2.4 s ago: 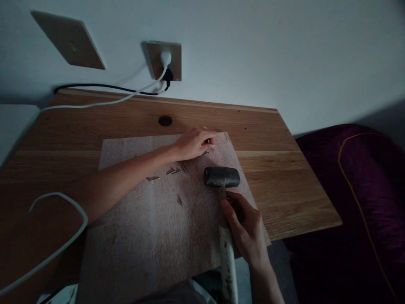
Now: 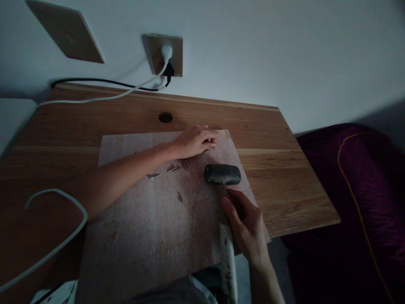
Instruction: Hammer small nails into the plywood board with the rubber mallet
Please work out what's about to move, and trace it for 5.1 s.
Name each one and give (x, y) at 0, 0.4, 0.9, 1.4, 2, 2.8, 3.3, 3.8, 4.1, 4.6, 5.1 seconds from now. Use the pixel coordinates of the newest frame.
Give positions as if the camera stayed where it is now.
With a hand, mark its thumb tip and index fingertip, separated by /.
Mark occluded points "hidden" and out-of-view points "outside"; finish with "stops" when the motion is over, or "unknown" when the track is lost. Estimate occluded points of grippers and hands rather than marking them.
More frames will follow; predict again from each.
left hand: (211, 143)/(210, 148) (212, 144)/(212, 147) (213, 144)/(215, 144) (209, 141)/(215, 146) (208, 140)/(214, 146) (210, 142)/(215, 147) (211, 143)/(219, 145) stops

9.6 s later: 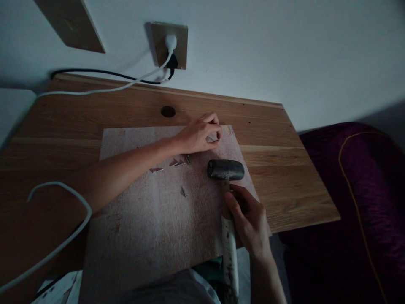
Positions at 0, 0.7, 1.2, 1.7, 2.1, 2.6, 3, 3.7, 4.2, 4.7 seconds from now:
black rubber mallet with worn white handle: (227, 210) (227, 211) (245, 204) (251, 187) (251, 173) (240, 165) (241, 168) (242, 168) (238, 169) (238, 171)
left hand: (216, 141)/(218, 141) (218, 142)/(216, 141) (217, 141)/(216, 144) (218, 142)/(215, 143) (220, 145)/(217, 141) (220, 151)/(223, 131) (219, 143)/(217, 142) (218, 143)/(217, 142) (219, 151)/(224, 134) (220, 155)/(225, 130)
right hand: (226, 192)/(222, 190) (225, 193)/(222, 191) (242, 192)/(231, 189) (244, 171)/(246, 170) (241, 158)/(244, 159) (227, 161)/(232, 161) (229, 161)/(234, 159) (231, 162)/(234, 158) (226, 164)/(227, 157) (227, 165)/(228, 161)

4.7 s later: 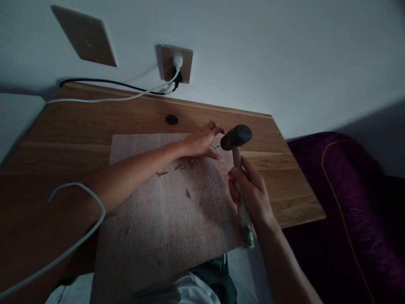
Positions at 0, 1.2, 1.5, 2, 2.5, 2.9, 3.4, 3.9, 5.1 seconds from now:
black rubber mallet with worn white handle: (239, 173) (236, 176) (236, 176) (236, 176) (235, 177) (236, 176) (235, 176) (235, 175) (225, 167)
left hand: (220, 159)/(225, 137) (207, 144)/(211, 147) (206, 145)/(208, 147) (205, 145)/(207, 147) (207, 149)/(205, 148) (205, 147)/(204, 148) (208, 149)/(203, 149) (205, 148)/(205, 150) (200, 158)/(217, 133)
right hand: (229, 168)/(229, 165) (228, 170)/(228, 171) (227, 170)/(228, 170) (227, 170)/(228, 172) (228, 170)/(227, 169) (227, 171)/(226, 168) (227, 171)/(227, 171) (227, 171)/(227, 170) (217, 165)/(214, 161)

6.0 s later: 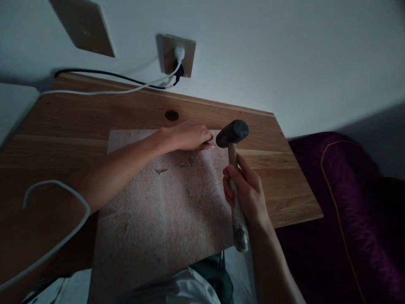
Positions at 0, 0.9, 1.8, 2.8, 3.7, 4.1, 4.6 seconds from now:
black rubber mallet with worn white handle: (234, 171) (225, 167) (231, 184) stops
small silver nail: hidden (192, 158) (192, 159) (193, 155) (194, 151) (193, 150) (194, 143)
left hand: (210, 146)/(201, 146) (203, 150)/(197, 142) (190, 157)/(190, 156) (191, 152)/(190, 152) (191, 150)/(190, 150) (189, 147)/(190, 148) (190, 140)/(191, 141)
right hand: (226, 165)/(223, 163) (217, 163)/(216, 164) (224, 178)/(221, 173) stops

